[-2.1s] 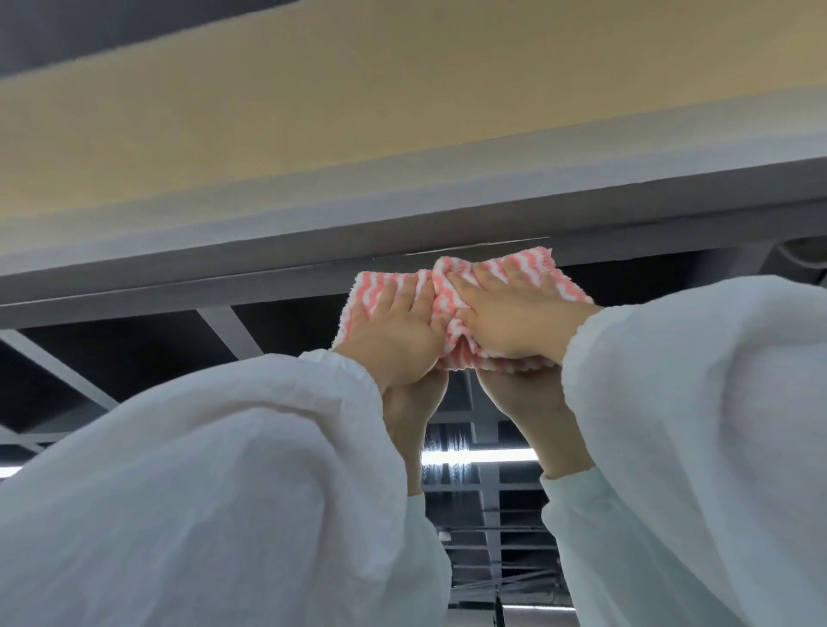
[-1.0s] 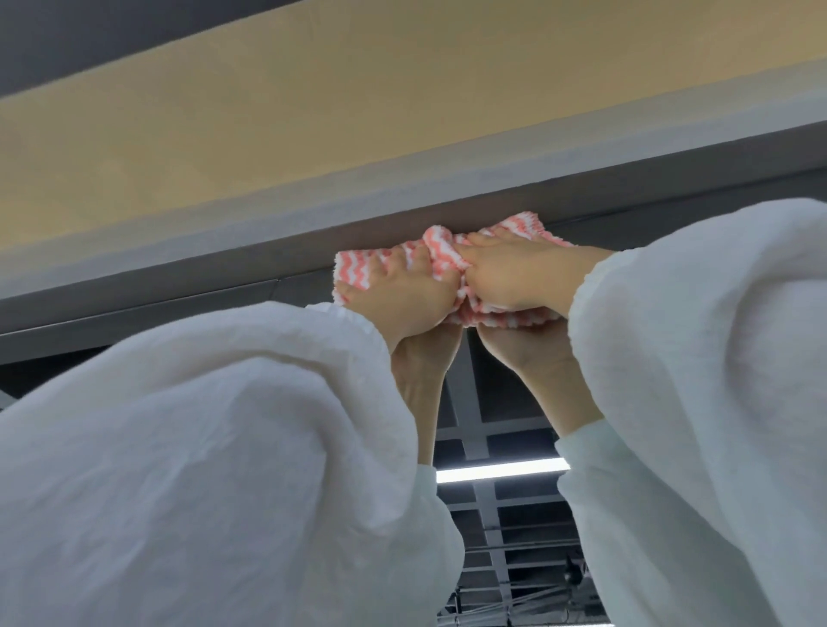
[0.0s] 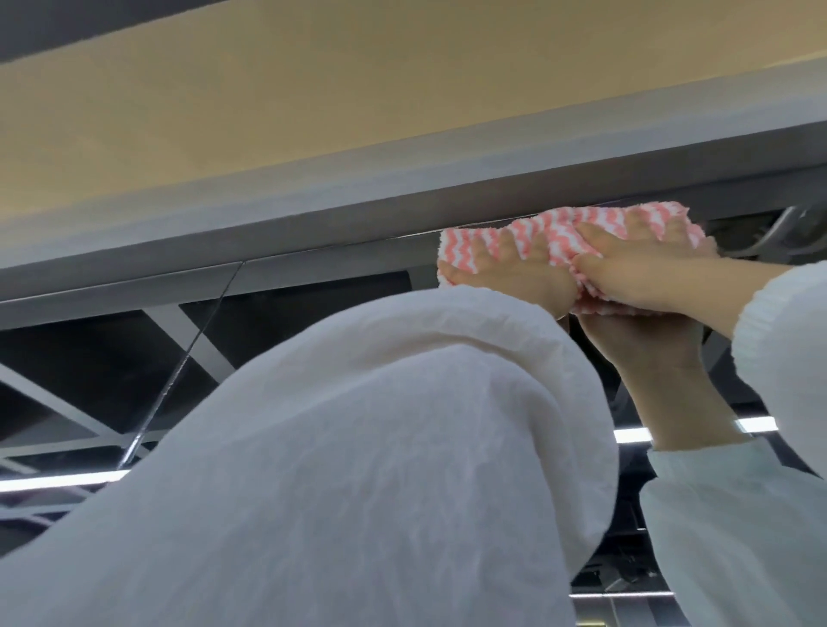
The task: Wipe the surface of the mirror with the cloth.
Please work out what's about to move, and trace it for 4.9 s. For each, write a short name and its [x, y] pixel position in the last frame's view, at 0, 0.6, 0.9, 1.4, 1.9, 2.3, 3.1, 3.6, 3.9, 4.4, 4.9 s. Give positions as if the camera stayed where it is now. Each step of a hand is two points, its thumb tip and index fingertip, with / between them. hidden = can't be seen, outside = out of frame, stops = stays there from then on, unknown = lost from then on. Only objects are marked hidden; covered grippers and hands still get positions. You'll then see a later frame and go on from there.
pink and white zigzag cloth: [569, 253] [313, 330] [214, 376] [258, 427] [610, 457] [455, 491] [275, 416] [231, 513] [243, 493] [262, 397] [263, 372]
left hand: [561, 259]/[538, 225] [301, 341]/[294, 299] [201, 397]/[199, 344] [251, 466]/[226, 400] [606, 503]/[541, 412] [428, 550]/[393, 446] [254, 423]/[253, 362] [218, 547]/[219, 445] [251, 514]/[239, 428] [247, 407]/[252, 349] [247, 381]/[246, 327]
right hand: [559, 250]/[590, 218] [306, 331]/[329, 281] [211, 388]/[233, 325] [281, 421]/[288, 344] [642, 473]/[625, 368] [463, 539]/[467, 400] [260, 446]/[295, 352] [210, 550]/[255, 418] [195, 561]/[258, 413] [245, 421]/[272, 342] [253, 386]/[275, 313]

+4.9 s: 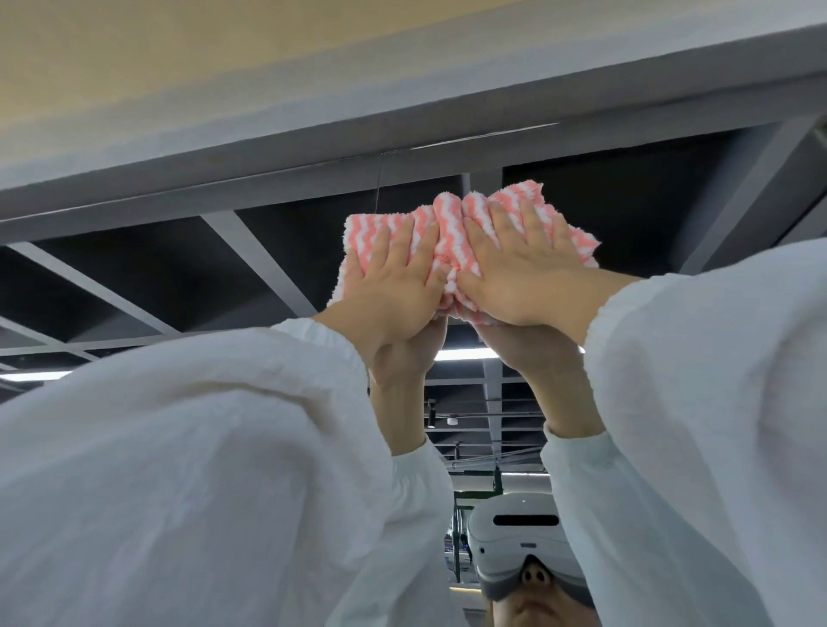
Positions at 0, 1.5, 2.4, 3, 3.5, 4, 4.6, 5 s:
pink and white zigzag cloth: [455, 256] [584, 395] [616, 406] [686, 466] [497, 430] [580, 330] [572, 378] [549, 430]
left hand: [444, 264]/[429, 214] [597, 491]/[546, 371] [438, 273]/[450, 293] [632, 262]/[632, 310] [427, 232]/[426, 273] [405, 218]/[384, 244] [398, 326]/[416, 321] [456, 390]/[444, 358]
right hand: [456, 267]/[464, 200] [651, 449]/[607, 313] [735, 297]/[750, 307] [631, 267]/[642, 281] [684, 191]/[672, 331] [655, 264]/[608, 252] [700, 254]/[657, 254] [634, 408]/[618, 356]

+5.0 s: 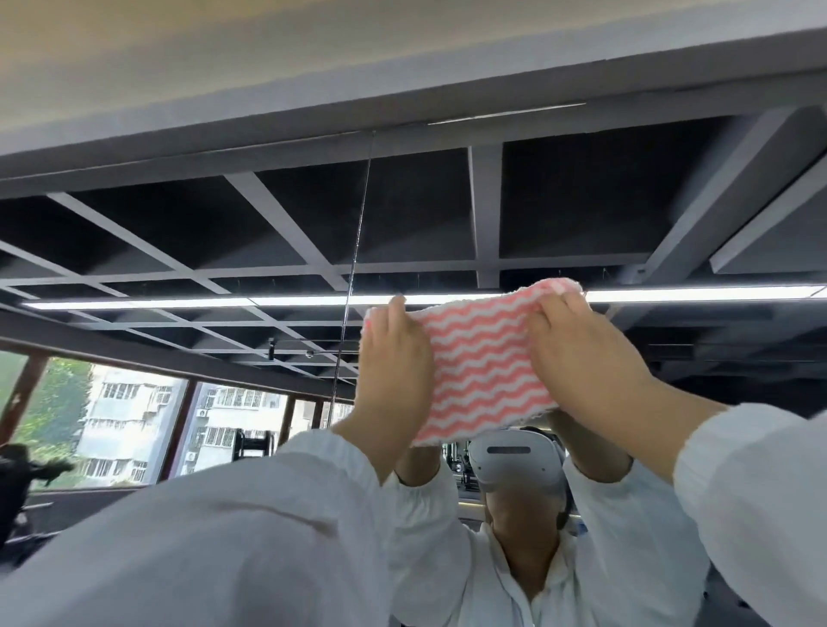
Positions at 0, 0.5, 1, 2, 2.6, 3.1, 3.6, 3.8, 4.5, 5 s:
pink and white zigzag cloth: [476, 365] [467, 323] [448, 269] outside [706, 257] [593, 218] [576, 197] [584, 201] [586, 147] outside
left hand: [414, 336]/[409, 313] [455, 314]/[426, 264] [432, 267]/[410, 226] outside/[809, 204] [697, 247]/[659, 197] [584, 215]/[551, 174] [571, 208]/[555, 175] [569, 225]/[551, 186] [597, 162]/[563, 136] outside
right hand: [532, 352]/[530, 316] [472, 317]/[471, 264] [448, 271]/[459, 218] outside [724, 257]/[731, 198] [599, 229]/[607, 170] [573, 208]/[575, 155] [595, 228]/[588, 174] [608, 152]/[615, 110] outside

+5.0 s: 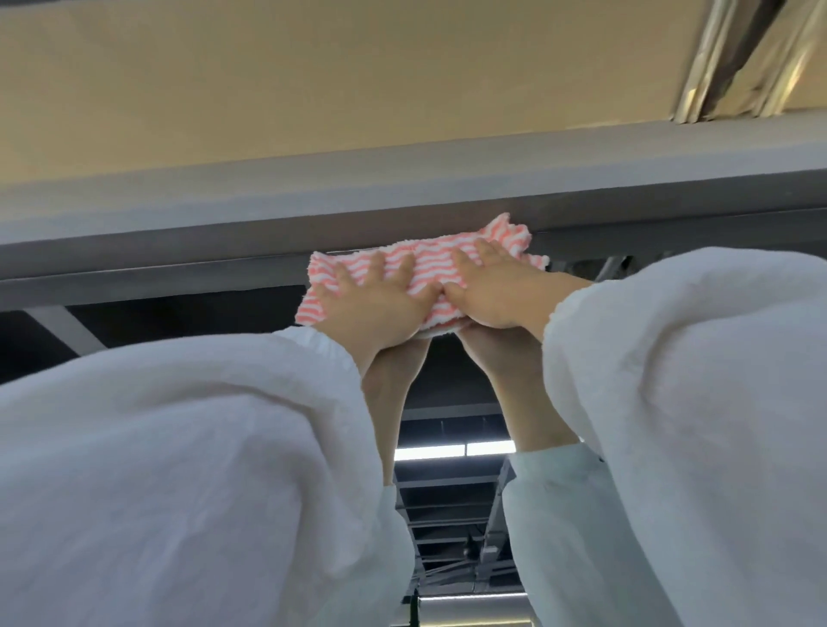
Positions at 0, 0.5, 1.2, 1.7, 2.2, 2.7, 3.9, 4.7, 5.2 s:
pink and white zigzag cloth: [429, 277] [605, 288] [297, 364] [84, 461] [83, 516] [264, 481] outside [501, 276] [527, 266]
left hand: [434, 279]/[408, 253] [604, 290]/[579, 254] [282, 379]/[279, 326] [65, 487]/[73, 417] [72, 537]/[68, 455] [264, 502]/[239, 423] outside/[804, 355] [501, 279]/[473, 243] [534, 284]/[510, 255]
right hand: [446, 278]/[455, 245] [627, 302]/[623, 256] [297, 392]/[304, 328] [65, 499]/[87, 413] [75, 548]/[96, 456] [275, 512]/[272, 426] outside [511, 275]/[505, 241] [547, 279]/[537, 246]

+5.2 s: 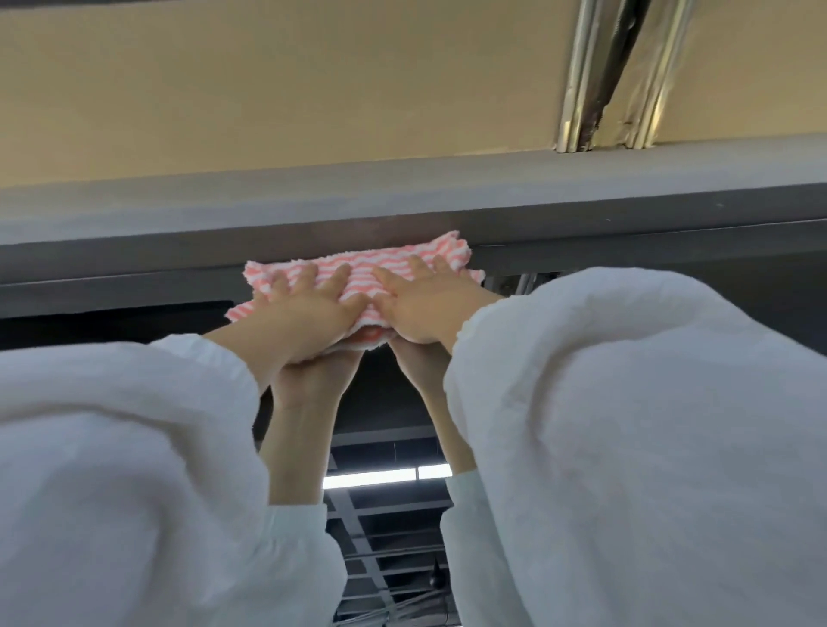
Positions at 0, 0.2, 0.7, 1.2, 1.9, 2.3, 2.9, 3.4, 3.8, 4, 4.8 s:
pink and white zigzag cloth: [364, 290] [468, 282] [739, 260] [766, 265] [429, 369] [443, 413] outside outside outside outside [815, 248]
left hand: [363, 307]/[354, 278] [469, 297]/[447, 259] [768, 263]/[705, 234] [767, 269]/[728, 237] [414, 391]/[395, 332] [438, 434]/[404, 369] outside outside outside outside/[790, 277] [824, 251]/[765, 228]
right hand: [378, 303]/[382, 269] [489, 286]/[483, 258] [772, 267]/[740, 238] [787, 276]/[755, 245] [435, 398]/[426, 331] [462, 461]/[447, 373] outside outside outside outside outside

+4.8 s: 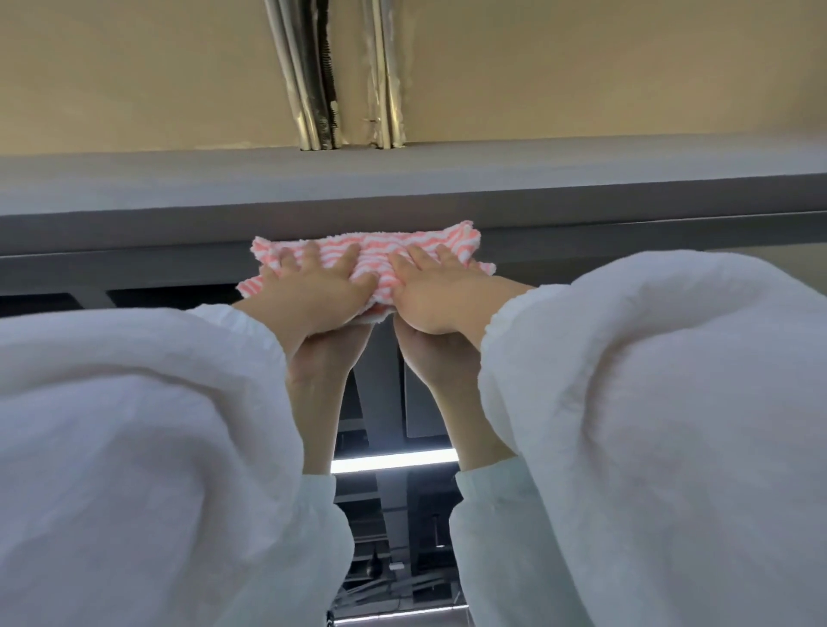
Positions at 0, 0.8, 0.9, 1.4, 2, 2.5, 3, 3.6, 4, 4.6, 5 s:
pink and white zigzag cloth: [372, 269] [713, 265] [710, 269] [506, 332] [294, 484] [508, 516] outside outside [581, 317] [570, 272] [746, 239]
left hand: [374, 273]/[354, 244] [710, 263]/[678, 234] [703, 269]/[673, 236] [487, 343]/[472, 292] [269, 514]/[256, 421] [509, 543]/[450, 444] outside outside/[774, 337] [568, 339]/[537, 287] [574, 277]/[534, 253] [757, 245]/[714, 217]
right hand: [390, 288]/[392, 245] [744, 280]/[715, 245] [739, 287]/[710, 249] [530, 355]/[510, 299] [302, 533]/[323, 413] [559, 554]/[520, 438] outside outside [614, 338]/[587, 287] [601, 278]/[571, 248] [775, 241]/[736, 230]

